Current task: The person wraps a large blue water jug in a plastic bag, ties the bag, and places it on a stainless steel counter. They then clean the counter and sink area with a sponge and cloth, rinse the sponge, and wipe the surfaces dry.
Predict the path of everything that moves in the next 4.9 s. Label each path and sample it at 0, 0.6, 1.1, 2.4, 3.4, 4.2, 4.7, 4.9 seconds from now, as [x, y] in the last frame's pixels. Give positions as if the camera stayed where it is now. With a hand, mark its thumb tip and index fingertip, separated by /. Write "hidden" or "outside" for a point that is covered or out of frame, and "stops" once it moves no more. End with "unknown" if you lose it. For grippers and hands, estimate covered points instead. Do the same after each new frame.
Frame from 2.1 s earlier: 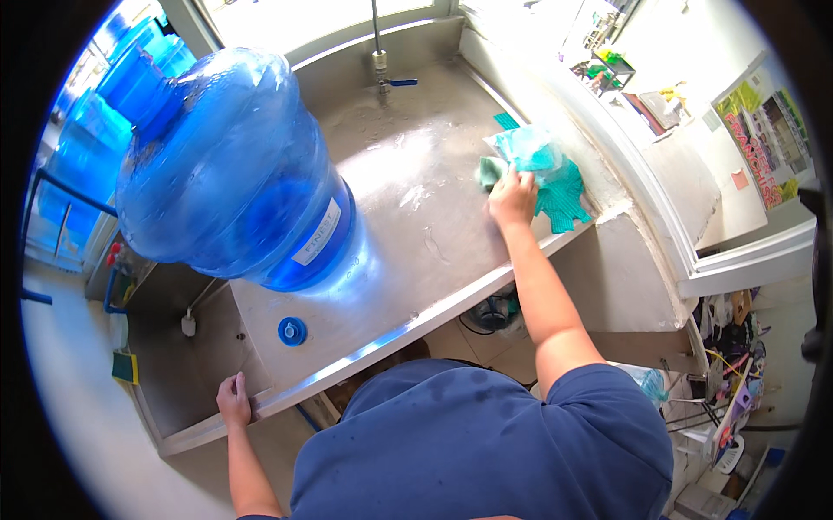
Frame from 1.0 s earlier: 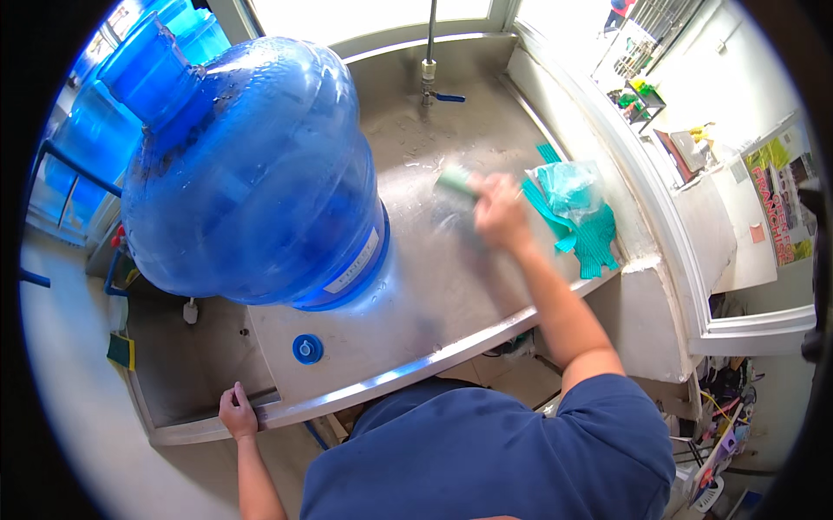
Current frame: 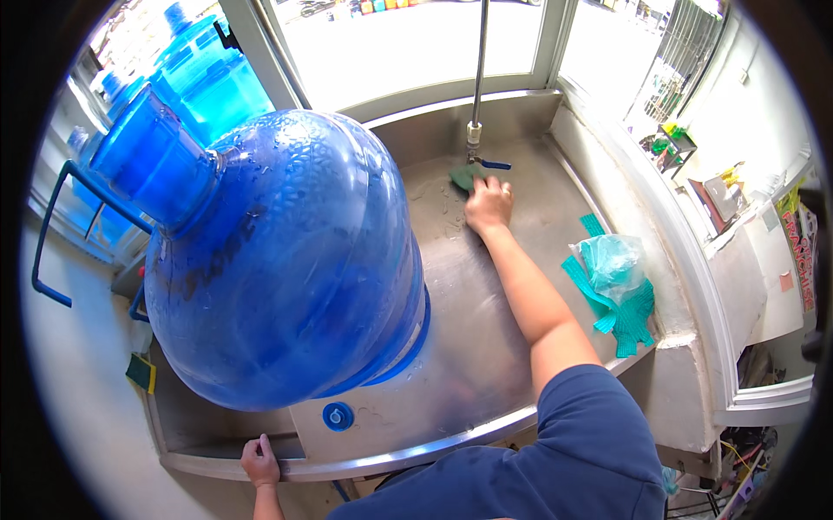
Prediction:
pale green sponge cloth: [466, 178] [459, 306] [455, 239] [503, 361] [351, 384] [505, 405] [451, 420] [447, 399]
blue jug cap: [338, 416] [338, 416] [338, 416] [338, 416] [261, 433] [239, 436] [224, 445] [223, 445]
left hand: [262, 437]/[262, 445] [262, 435]/[263, 441] [260, 433]/[262, 440] [261, 427]/[262, 433] [273, 439]/[257, 419] [244, 445]/[233, 429] [231, 451]/[217, 437] [232, 452]/[216, 437]
right hand: [475, 191]/[474, 180] [486, 301]/[468, 293] [476, 259]/[466, 238] [504, 384]/[503, 364] [354, 408]/[358, 384] [503, 428]/[515, 408] [455, 423]/[462, 409] [448, 421]/[462, 399]

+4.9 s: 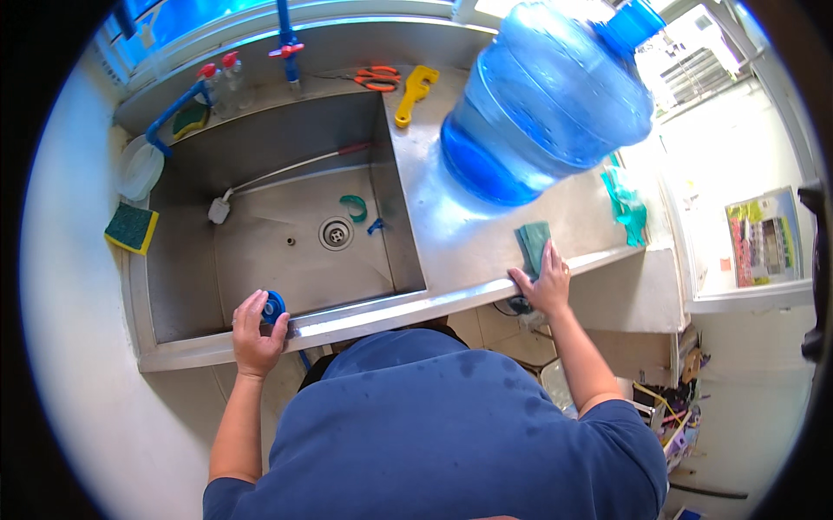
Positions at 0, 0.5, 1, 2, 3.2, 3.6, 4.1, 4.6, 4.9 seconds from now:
pale green sponge cloth: [532, 246] [416, 140] [469, 281] [597, 272] hidden hidden hidden hidden [271, 210]
blue jug cap: [271, 307] [272, 307] [326, 269] [553, 161] stops
left hand: [283, 316]/[265, 293] [284, 315]/[265, 295] [337, 282]/[324, 254] [577, 203]/[570, 184] [330, 193]/[338, 218] [344, 187]/[343, 205] [343, 193]/[342, 209] [329, 217]/[329, 222] [240, 200]/[254, 188]
right hand: [529, 266]/[547, 244] [406, 162]/[407, 133] [495, 300]/[471, 289] [607, 276]/[583, 269] [322, 252]/[324, 245] [328, 246]/[331, 240] [328, 249]/[329, 242] [331, 269]/[324, 253] [297, 247]/[280, 193]

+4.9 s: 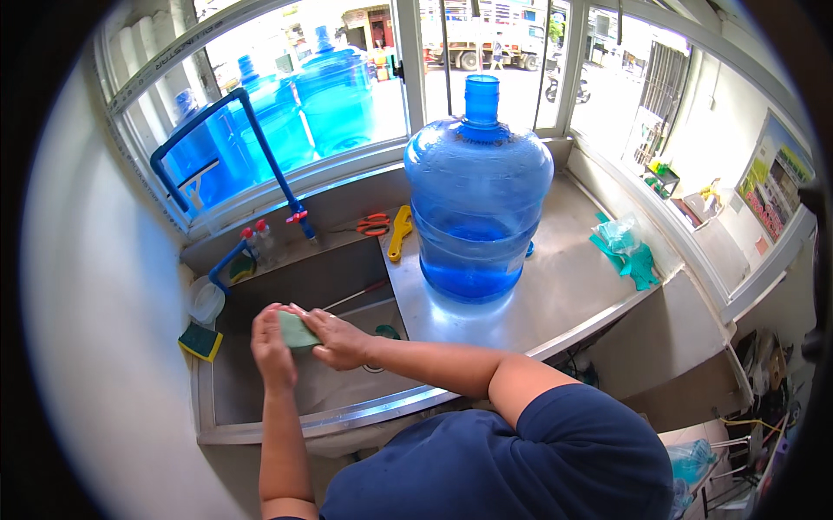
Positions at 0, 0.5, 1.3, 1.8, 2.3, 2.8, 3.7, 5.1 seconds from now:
pale green sponge cloth: [297, 330] [348, 369] [537, 237] hidden hidden hidden hidden [425, 212]
yellow plastic cap opener: [400, 233] [400, 233] hidden hidden hidden [400, 232] [316, 365] [312, 187]
left hand: [275, 323]/[284, 315] [310, 361]/[316, 372] [384, 385]/[370, 386] [387, 386]/[371, 392] [398, 381]/[376, 383] [412, 275]/[389, 259] [304, 383]/[303, 384] [312, 412]/[303, 410]
right hand: [317, 355]/[300, 318] [364, 388]/[355, 371] [550, 242]/[543, 233] [464, 224]/[461, 214] [512, 201]/[516, 216] [473, 350]/[471, 344] [467, 344]/[471, 341] [368, 244]/[371, 231]

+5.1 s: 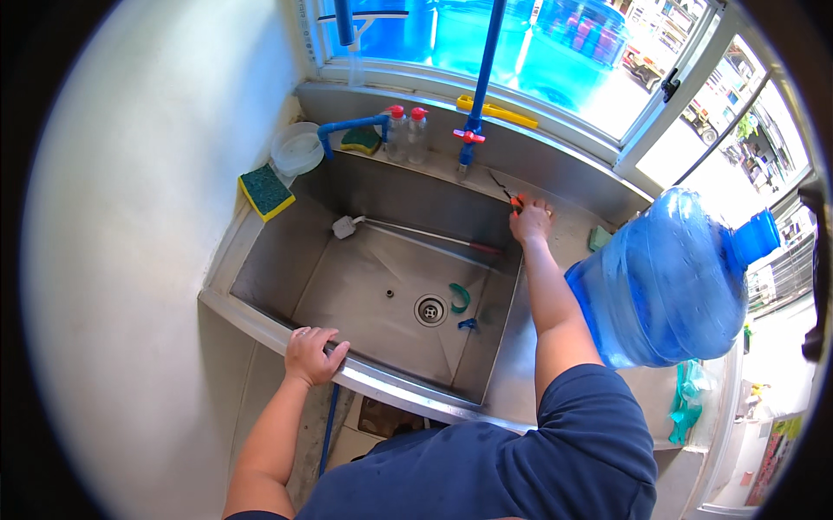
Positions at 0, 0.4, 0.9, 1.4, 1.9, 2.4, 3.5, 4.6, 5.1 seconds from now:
pale green sponge cloth: [599, 239] [599, 239] [599, 239] hidden hidden hidden hidden [572, 230] [546, 205]
orange-handled scissors: [513, 199] [380, 324] [365, 281] [653, 103] [654, 88] stops
left hand: [345, 346]/[336, 335] [346, 340]/[331, 305] [339, 328]/[328, 309] [343, 333]/[333, 325] [338, 331]/[331, 328] [327, 321]/[321, 318] [312, 318]/[307, 322] [299, 334]/[295, 322] [302, 336]/[298, 327]
right hand: [512, 209]/[523, 199] [394, 337]/[396, 319] [346, 296]/[344, 291] [627, 106]/[623, 104] [545, 147]/[532, 163] [577, 390]/[567, 392] [653, 321]/[655, 314] [570, 232]/[571, 231] [558, 228]/[558, 220]

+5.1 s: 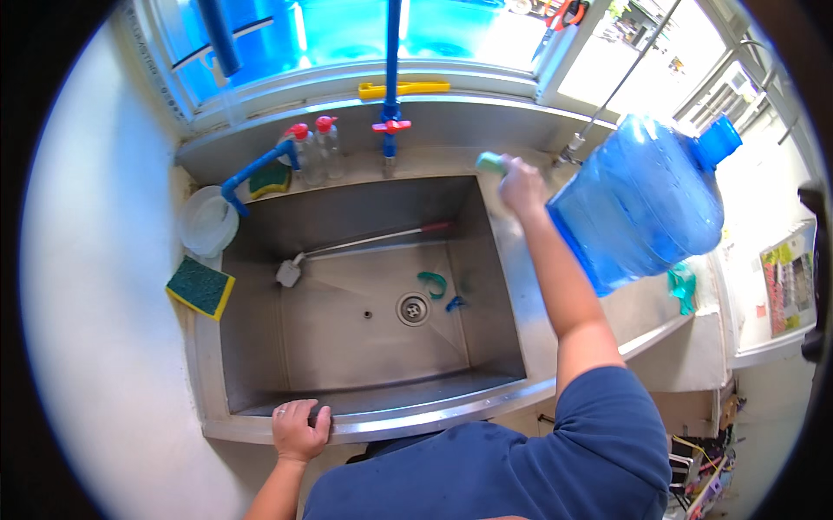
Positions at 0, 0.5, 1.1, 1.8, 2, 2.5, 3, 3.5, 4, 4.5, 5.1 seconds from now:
pale green sponge cloth: [492, 164] [386, 176] [545, 167] stops
teal and blue plastic seal scraps: [436, 285] [436, 285] [436, 285] [433, 280] [444, 314] [419, 295] [626, 352] [600, 363] hidden hidden hidden
left hand: [325, 412]/[314, 405] [325, 411]/[314, 406] [321, 413]/[312, 408] [320, 418]/[310, 408] [319, 420]/[310, 410] [319, 411]/[307, 401] [449, 376]/[440, 346] [501, 368]/[474, 336] [496, 368]/[472, 336] [515, 380]/[499, 347] [331, 415]/[306, 396]
right hand: [509, 180]/[504, 172] [394, 199]/[391, 190] [519, 164]/[537, 161] [438, 301]/[436, 288] [442, 329]/[444, 325] [429, 311]/[428, 303] [628, 372]/[629, 351] [597, 366]/[601, 368] [607, 370]/[599, 372] [632, 349]/[628, 351] [399, 249]/[396, 234]

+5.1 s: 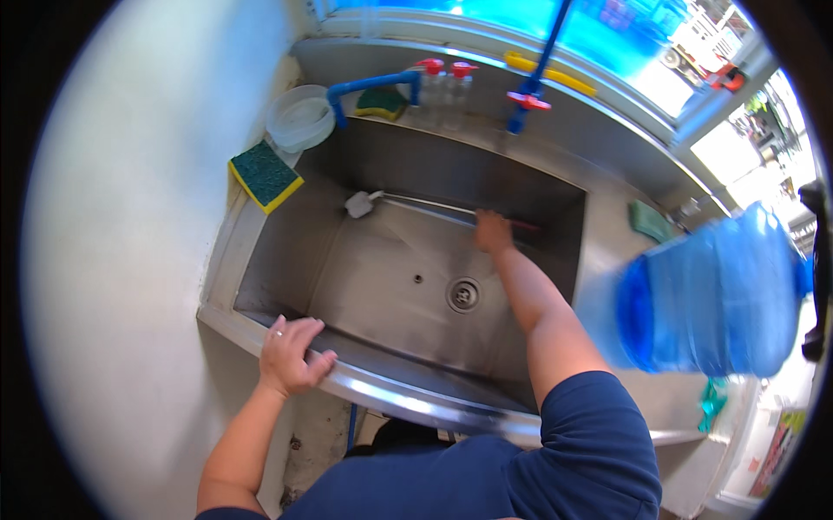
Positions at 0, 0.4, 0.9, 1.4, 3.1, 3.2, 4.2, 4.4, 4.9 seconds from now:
long-handled bottle brush: [440, 205] [440, 215] [460, 228] [428, 53] [436, 73] stops
small clear bottle with red cap: [456, 96] [456, 96] [456, 96] [456, 96] [456, 96] [456, 96] [439, 151] [463, 101] [461, 92]
right hand: [478, 231]/[481, 215] [479, 227]/[476, 221] [507, 282]/[502, 260] [452, 72]/[440, 46] [396, 183]/[378, 163] [398, 186]/[381, 166] [423, 171]/[448, 156] [452, 111]/[484, 99] [434, 122]/[480, 111]

